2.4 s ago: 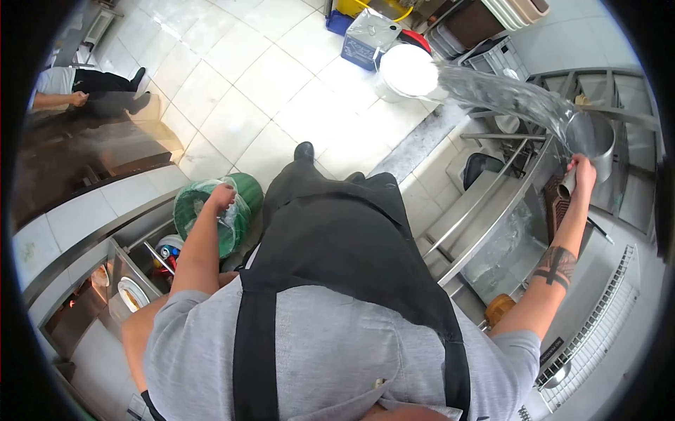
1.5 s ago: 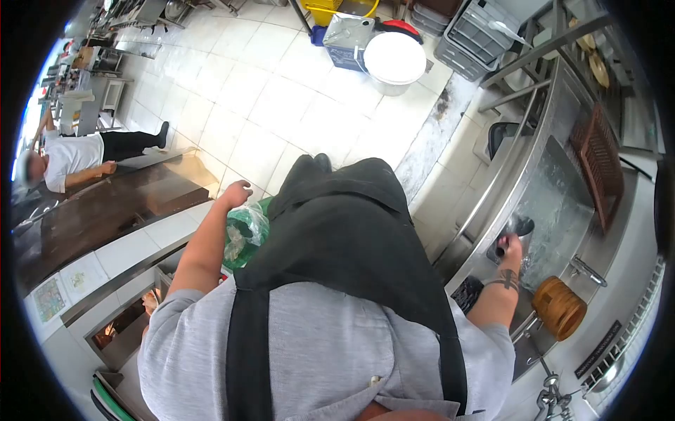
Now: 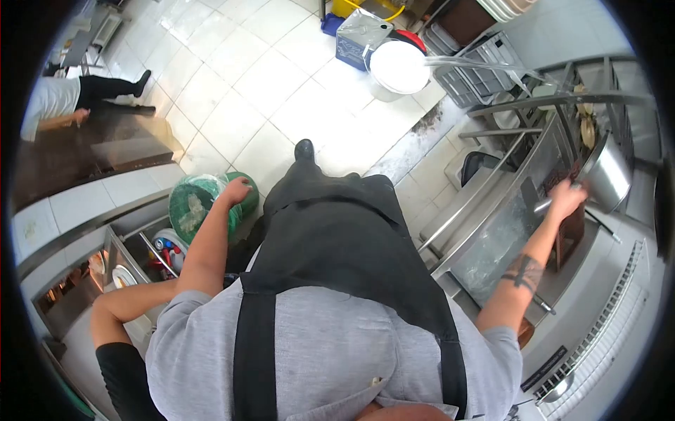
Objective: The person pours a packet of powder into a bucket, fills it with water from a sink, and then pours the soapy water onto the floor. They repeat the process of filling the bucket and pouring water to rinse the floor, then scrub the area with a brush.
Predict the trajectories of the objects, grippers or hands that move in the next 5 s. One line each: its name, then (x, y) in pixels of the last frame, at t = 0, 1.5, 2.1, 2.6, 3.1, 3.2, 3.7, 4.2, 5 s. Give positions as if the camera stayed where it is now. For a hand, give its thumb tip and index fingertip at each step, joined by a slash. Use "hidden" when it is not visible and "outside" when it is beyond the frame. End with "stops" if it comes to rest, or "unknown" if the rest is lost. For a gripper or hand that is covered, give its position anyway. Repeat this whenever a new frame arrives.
metal scoop pot with handle: (604, 174) (583, 122) (560, 237) (487, 251) (557, 228) (574, 210) (588, 108) (573, 232) (517, 244)
left hand: (251, 189)/(248, 183) (246, 189)/(243, 182) (248, 181)/(246, 173) (233, 157)/(231, 149) (252, 172)/(252, 167) (253, 174)/(252, 168) (243, 198)/(242, 191) (251, 172)/(251, 164) (259, 152)/(259, 143)
right hand: (570, 178)/(582, 184) (567, 136)/(565, 140) (533, 239)/(538, 241) (474, 256)/(476, 249) (545, 239)/(542, 248) (561, 226)/(559, 235) (573, 124)/(571, 132) (546, 230)/(553, 234) (507, 256)/(506, 258)

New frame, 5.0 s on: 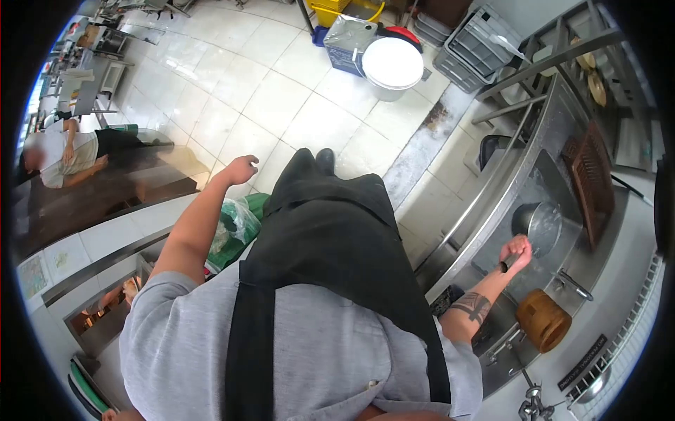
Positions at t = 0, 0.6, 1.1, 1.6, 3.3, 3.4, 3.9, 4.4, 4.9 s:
metal scoop pot with handle: (538, 225) (572, 81) (617, 100) (505, 236) (580, 174) hidden hidden hidden hidden
left hand: (256, 170)/(257, 162) (261, 199)/(262, 193) (254, 196)/(254, 189) (242, 190)/(242, 183) (228, 152)/(231, 147) (224, 146)/(226, 144) unknown
right hand: (529, 241)/(527, 243) (565, 106)/(567, 114) (582, 119)/(600, 121) (493, 240)/(492, 241) (545, 155)/(547, 159) (517, 202)/(524, 204) unknown

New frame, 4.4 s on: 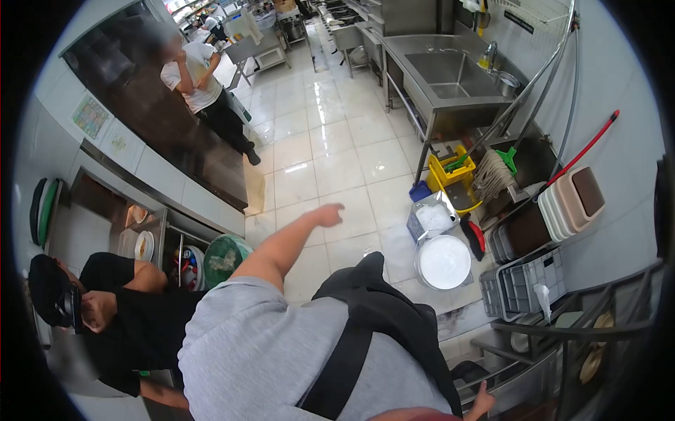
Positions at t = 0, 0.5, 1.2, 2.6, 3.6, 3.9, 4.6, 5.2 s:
left hand: (340, 219)/(342, 206) (326, 77)/(315, 67) (331, 109)/(330, 101) (307, 254)/(306, 255) (334, 244)/(333, 243) (340, 239)/(338, 239) (356, 238)/(356, 237) (364, 228)/(367, 228)
right hand: (488, 390)/(487, 396) (484, 394)/(489, 399) (475, 388)/(473, 394) (464, 401)/(467, 403) (467, 403)/(473, 403) (471, 394)/(476, 398) (471, 380)/(472, 389) (475, 391)/(481, 405)

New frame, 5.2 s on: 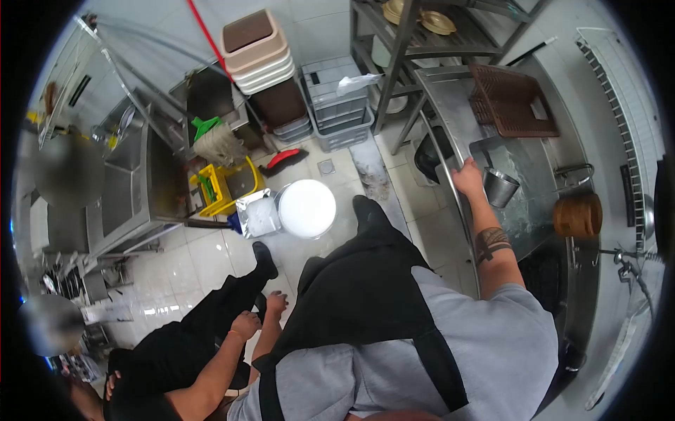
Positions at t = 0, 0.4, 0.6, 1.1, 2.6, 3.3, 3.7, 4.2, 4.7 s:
long black-handled floor brush with white tip: (528, 54) (528, 54) (528, 54) (504, 65) (399, 41) (382, 150) (363, 206) (344, 206) (317, 195)
left hand: (280, 302)/(279, 299) (346, 179)/(344, 168) (429, 110)/(435, 98) (454, 93)/(453, 93) (304, 225)/(304, 221) (336, 242)/(327, 224) (378, 228)/(376, 230) (385, 226)/(369, 222) (332, 189)/(331, 200)
right hand: (456, 170)/(471, 158) (486, 99)/(483, 105) (517, 48)/(510, 47) (534, 37)/(541, 44) (373, 24)/(381, 34) (366, 139)/(367, 144) (360, 190)/(366, 193) (331, 203)/(332, 202) (300, 193)/(303, 193)

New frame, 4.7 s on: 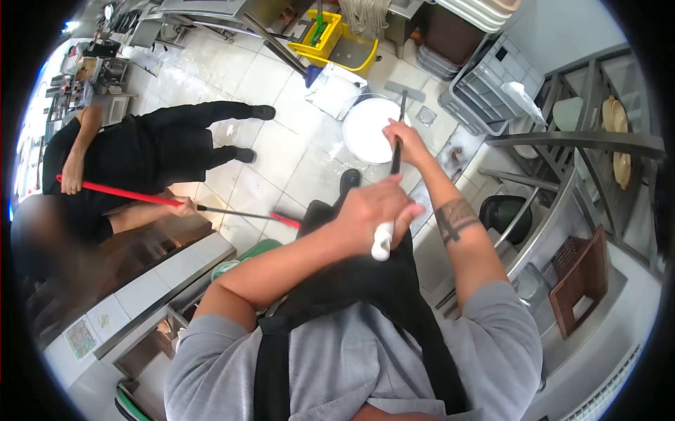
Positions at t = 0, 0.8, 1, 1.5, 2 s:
long black-handled floor brush with white tip: (398, 153) (385, 104) (386, 118) (424, 123) (405, 241)
left hand: (419, 200)/(406, 205) (399, 121)/(398, 131) (408, 131)/(398, 143) (454, 145)/(433, 156) (351, 257)/(355, 252)
right hand: (386, 129)/(388, 132) (378, 99)/(379, 98) (381, 109)/(382, 109) (416, 117)/(415, 122) (418, 230)/(411, 235)

